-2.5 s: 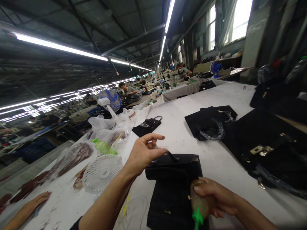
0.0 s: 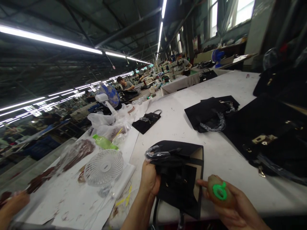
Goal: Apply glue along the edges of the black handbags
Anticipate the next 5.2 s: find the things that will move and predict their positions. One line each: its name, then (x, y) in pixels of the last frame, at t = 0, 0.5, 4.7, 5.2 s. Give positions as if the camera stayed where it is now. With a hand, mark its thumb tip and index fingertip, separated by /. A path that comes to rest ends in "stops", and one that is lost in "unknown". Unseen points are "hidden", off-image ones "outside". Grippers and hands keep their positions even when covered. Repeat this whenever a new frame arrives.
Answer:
black handbag with plastic-wrapped handles: (177, 178) (179, 175) hidden (158, 154)
glue squeeze bottle with green nozzle: (217, 190) (206, 194) (238, 179) (225, 183)
left hand: (163, 153)/(162, 148) (169, 159)/(164, 150) unknown
right hand: (213, 181)/(199, 181) (199, 178)/(195, 201) (240, 170)/(219, 168) unknown

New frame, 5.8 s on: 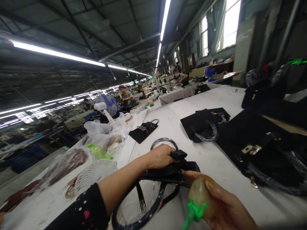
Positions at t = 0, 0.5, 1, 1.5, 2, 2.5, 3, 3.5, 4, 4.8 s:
black handbag with plastic-wrapped handles: (166, 174) (165, 175) (165, 177) (167, 176) (165, 169) (160, 195) (178, 205) (178, 206) (179, 211) (179, 214)
glue squeeze bottle with green nozzle: (202, 197) (204, 199) (190, 197) (192, 181) (201, 178) (243, 204) (260, 204) (247, 199) (248, 204) (248, 204)
left hand: (177, 162)/(176, 165) (172, 163)/(172, 168) (170, 169)/(169, 171) (171, 173)/(172, 161) (156, 159)/(161, 150) (163, 166)/(168, 169) (199, 178)/(198, 176) (199, 177)/(196, 175) (202, 178)/(196, 174) (203, 178)/(196, 173)
right hand: (203, 180)/(190, 172) (205, 183)/(193, 175) (189, 184)/(183, 175) (193, 171)/(184, 166) (203, 170)/(192, 165) (246, 187)/(232, 174) (263, 200)/(263, 192) (244, 197)/(246, 192) (248, 209)/(245, 198) (249, 206)/(245, 195)

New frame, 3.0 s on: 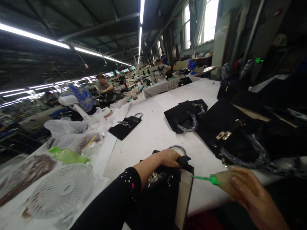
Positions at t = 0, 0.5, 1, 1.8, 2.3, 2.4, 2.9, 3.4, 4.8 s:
black handbag with plastic-wrapped handles: (161, 198) (161, 199) (162, 203) (162, 206) stops
glue squeeze bottle with green nozzle: (229, 183) (220, 181) (221, 185) (221, 185) (222, 186) (220, 186) (222, 188) (221, 200) (221, 193)
right hand: (232, 179)/(232, 172) (217, 179)/(219, 175) (221, 189)/(218, 181) (221, 186)/(218, 178) (221, 188)/(217, 179) (222, 188)/(218, 179) (221, 193)/(219, 184) (221, 198)/(217, 188) (221, 200)/(217, 191)

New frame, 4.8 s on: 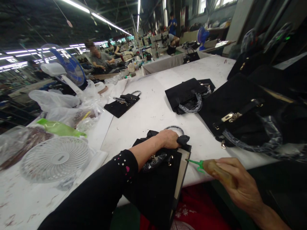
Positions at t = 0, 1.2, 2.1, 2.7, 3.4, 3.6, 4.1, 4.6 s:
black handbag with plastic-wrapped handles: (157, 179) (157, 181) (156, 179) (156, 178) (155, 178) (151, 168) (153, 158) (153, 161)
glue squeeze bottle with green nozzle: (218, 172) (217, 188) (214, 206) (212, 214) (211, 202) (212, 195) (209, 163) (207, 160)
left hand: (181, 146)/(175, 143) (181, 147)/(175, 143) (180, 146)/(175, 143) (180, 146)/(175, 143) (176, 143)/(173, 141) (168, 133)/(166, 133) (159, 136)/(157, 136) (165, 138)/(161, 136)
right hand: (216, 178)/(215, 170) (217, 191)/(215, 184) (215, 213)/(212, 206) (211, 213)/(207, 206) (208, 197)/(207, 197) (209, 193)/(205, 189) (207, 164)/(205, 158) (205, 159)/(203, 155)

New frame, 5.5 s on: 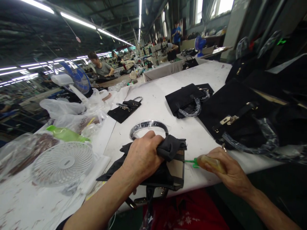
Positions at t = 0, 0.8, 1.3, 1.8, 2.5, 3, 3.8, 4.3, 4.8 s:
black handbag with plastic-wrapped handles: (153, 169) (152, 175) (152, 179) (151, 183) (151, 188) (151, 191) (153, 187) stops
glue squeeze bottle with green nozzle: (210, 164) (209, 163) (212, 171) (212, 165) (211, 165) (214, 174) (213, 175) (212, 180) (215, 180)
left hand: (162, 147)/(162, 147) (160, 156)/(162, 153) (158, 160)/(162, 153) (155, 162)/(160, 154) (151, 168)/(159, 157) (151, 173)/(159, 161) (151, 182)/(161, 173) (152, 183)/(161, 175) (151, 182)/(159, 179)
right hand: (206, 165)/(205, 161) (208, 167)/(207, 161) (208, 173)/(206, 166) (210, 170)/(209, 164) (210, 169)/(210, 162) (212, 174)/(211, 170) (211, 177)/(210, 172) (210, 179)/(208, 177) (211, 181)/(209, 176)

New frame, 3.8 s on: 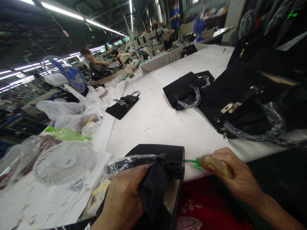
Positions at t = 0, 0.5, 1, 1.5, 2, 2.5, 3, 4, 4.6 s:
glue squeeze bottle with green nozzle: (214, 165) (213, 171) (216, 171) (218, 172) (217, 168) (218, 171) (215, 174) (224, 195) (228, 207)
left hand: (149, 177)/(158, 168) (150, 178)/(159, 170) (149, 177)/(158, 174) (150, 177)/(159, 171) (151, 175)/(158, 175) (154, 176)/(161, 176) (153, 177)/(160, 176) (155, 180)/(160, 179) (153, 179)/(160, 179)
right hand: (212, 168)/(210, 163) (210, 170)/(209, 168) (212, 171)/(210, 167) (215, 171)/(213, 167) (215, 166)/(215, 164) (217, 170)/(217, 167) (216, 178)/(214, 174) (227, 205)/(223, 192) (224, 205)/(221, 190)

